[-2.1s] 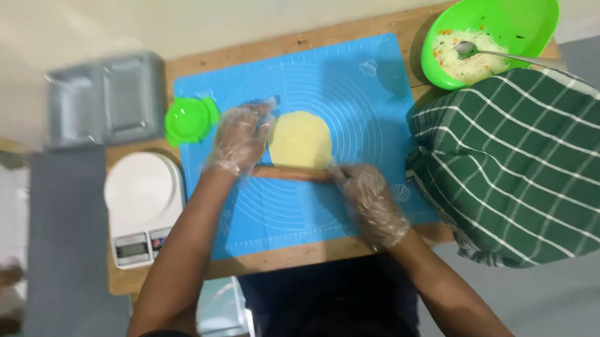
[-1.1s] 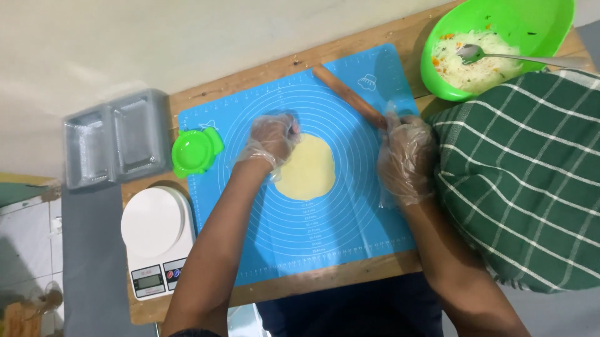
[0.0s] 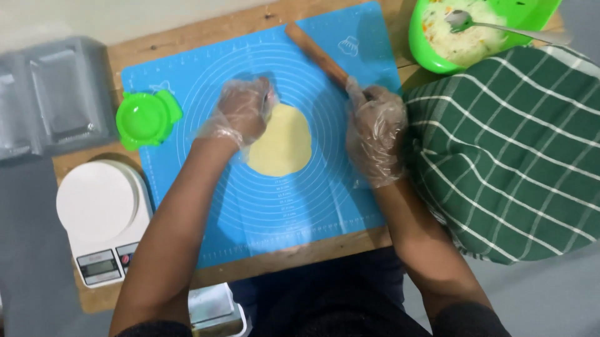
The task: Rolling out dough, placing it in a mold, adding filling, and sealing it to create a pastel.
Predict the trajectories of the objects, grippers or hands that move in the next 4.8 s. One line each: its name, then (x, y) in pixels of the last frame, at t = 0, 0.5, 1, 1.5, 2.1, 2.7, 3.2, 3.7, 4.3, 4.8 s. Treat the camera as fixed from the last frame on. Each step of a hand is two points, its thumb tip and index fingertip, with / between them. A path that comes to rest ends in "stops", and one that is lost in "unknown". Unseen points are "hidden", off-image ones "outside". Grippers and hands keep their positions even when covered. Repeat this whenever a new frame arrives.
wooden rolling pin: (336, 73) (327, 80) (331, 90) (331, 90) (331, 90) (331, 90) (331, 90) (331, 90) (325, 88) (281, 129)
flat yellow dough disc: (277, 139) (275, 143) (272, 152) (270, 123) (259, 118) (263, 130) (267, 134) stops
left hand: (270, 101)/(266, 98) (272, 106)/(275, 106) (266, 125)/(272, 131) (236, 115)/(242, 117) (234, 127)/(237, 123) (238, 150)/(239, 146) (246, 164)/(245, 154) (268, 186)/(263, 163) (297, 184)/(293, 144) (247, 107)/(235, 68)
right hand: (342, 80)/(356, 94) (335, 117)/(335, 91) (299, 153)/(301, 114) (293, 129)/(295, 120) (283, 134)/(279, 129) (279, 160)/(270, 158) (290, 165)/(277, 160) (298, 173)/(288, 157) (342, 111)/(342, 97) (317, 131)/(292, 115)

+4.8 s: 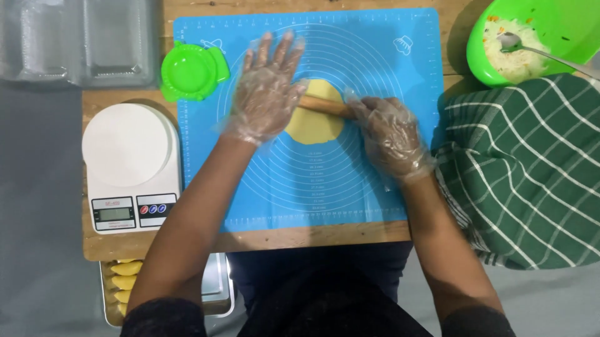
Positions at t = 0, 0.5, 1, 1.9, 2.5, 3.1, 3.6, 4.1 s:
wooden rolling pin: (330, 108) (335, 120) (336, 138) (326, 115) (324, 131) (321, 134) (323, 120) (323, 141)
left hand: (304, 79)/(299, 39) (304, 112)/(305, 78) (293, 141)/(295, 121) (301, 83)/(304, 55) (279, 121)/(287, 91) (279, 130)/(277, 109) (294, 95)/(285, 61) (285, 146)/(284, 113)
right hand: (366, 116)/(348, 94) (349, 135)/(365, 95) (343, 180)/(362, 136) (345, 137)/(365, 97) (335, 174)/(351, 133) (347, 140)/(352, 135) (354, 105)/(363, 70) (348, 155)/(356, 117)

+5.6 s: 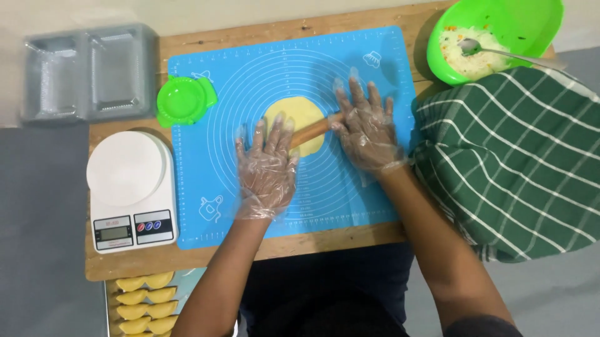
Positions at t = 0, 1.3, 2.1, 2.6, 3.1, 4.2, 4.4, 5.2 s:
wooden rolling pin: (321, 127) (315, 125) (314, 153) (312, 132) (310, 135) (309, 123) (310, 126) (312, 144)
left hand: (296, 155)/(290, 125) (284, 134)/(283, 106) (276, 165)/(274, 147) (279, 117)/(274, 96) (287, 103)/(293, 83) (286, 131)/(275, 118) (285, 119)/(272, 93) (281, 160)/(271, 140)
right hand: (333, 125)/(339, 91) (335, 134)/(347, 98) (341, 179)/(345, 146) (342, 146)/(342, 128) (321, 159)/(334, 117) (332, 105)/(340, 78) (334, 120)/(342, 88) (339, 153)/(349, 124)

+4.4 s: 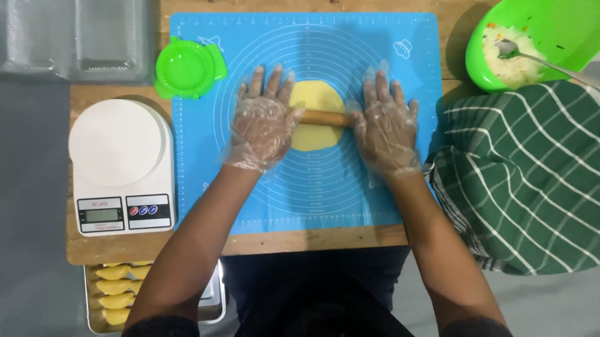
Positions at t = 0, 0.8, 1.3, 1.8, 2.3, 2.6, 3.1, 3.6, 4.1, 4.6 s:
wooden rolling pin: (328, 119) (329, 139) (314, 94) (310, 84) (321, 98) (313, 84) (323, 91) (338, 112) (346, 133) (334, 118)
left hand: (304, 109)/(290, 77) (292, 151)/(283, 129) (278, 71)/(260, 33) (281, 65)/(271, 35) (305, 107)/(293, 66) (296, 80)/(276, 51) (306, 110)/(291, 82) (315, 132)/(316, 100) (310, 139)/(310, 113) (303, 118)/(300, 100)
right hand: (355, 115)/(367, 80) (360, 153)/(373, 122) (327, 53)/(338, 21) (314, 37)/outside (335, 68)/(339, 32) (324, 36)/(331, 1) (336, 41)/(340, 1) (355, 97)/(363, 63) (359, 160)/(376, 124) (353, 143)/(370, 116)

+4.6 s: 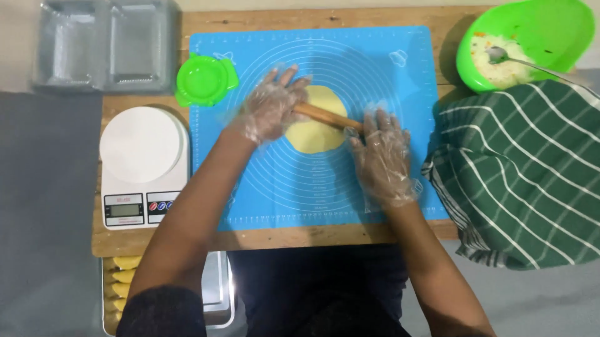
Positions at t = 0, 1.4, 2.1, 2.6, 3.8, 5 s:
wooden rolling pin: (334, 119) (312, 146) (328, 126) (321, 149) (338, 145) (340, 116)
left hand: (306, 120)/(302, 103) (273, 132)/(279, 115) (306, 102)/(303, 71) (286, 148)/(284, 121) (303, 147)/(304, 116) (316, 100)/(309, 67)
right hand: (351, 140)/(368, 116) (348, 175)/(339, 150) (343, 128)/(359, 96) (330, 180)/(342, 141) (347, 167)/(364, 127) (351, 100)/(368, 65)

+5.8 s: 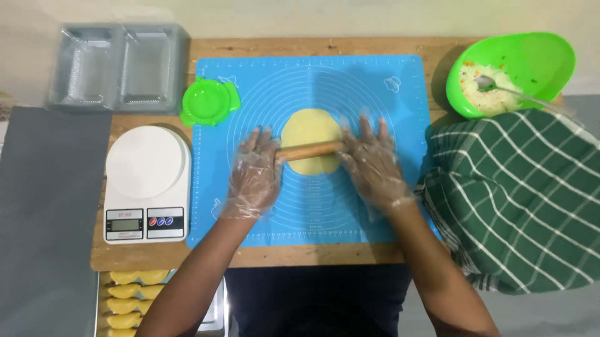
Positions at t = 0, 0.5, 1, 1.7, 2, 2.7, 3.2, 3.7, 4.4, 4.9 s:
wooden rolling pin: (317, 150) (304, 113) (307, 111) (323, 131) (332, 145) (338, 130) (334, 158) (334, 174) (388, 99) (374, 93)
left hand: (285, 156)/(279, 141) (272, 92)/(261, 63) (288, 104)/(276, 73) (307, 159)/(300, 123) (305, 168)/(300, 143) (318, 139)/(305, 119) (307, 169)/(308, 147) (288, 174)/(296, 151) (312, 113)/(299, 102) (303, 109)/(306, 115)
right hand: (335, 153)/(337, 124) (304, 74)/(312, 43) (312, 74)/(316, 34) (330, 116)/(334, 86) (345, 158)/(354, 124) (352, 133)/(361, 104) (352, 193)/(368, 155) (365, 184)/(365, 163) (401, 114)/(399, 104) (382, 108)/(382, 90)

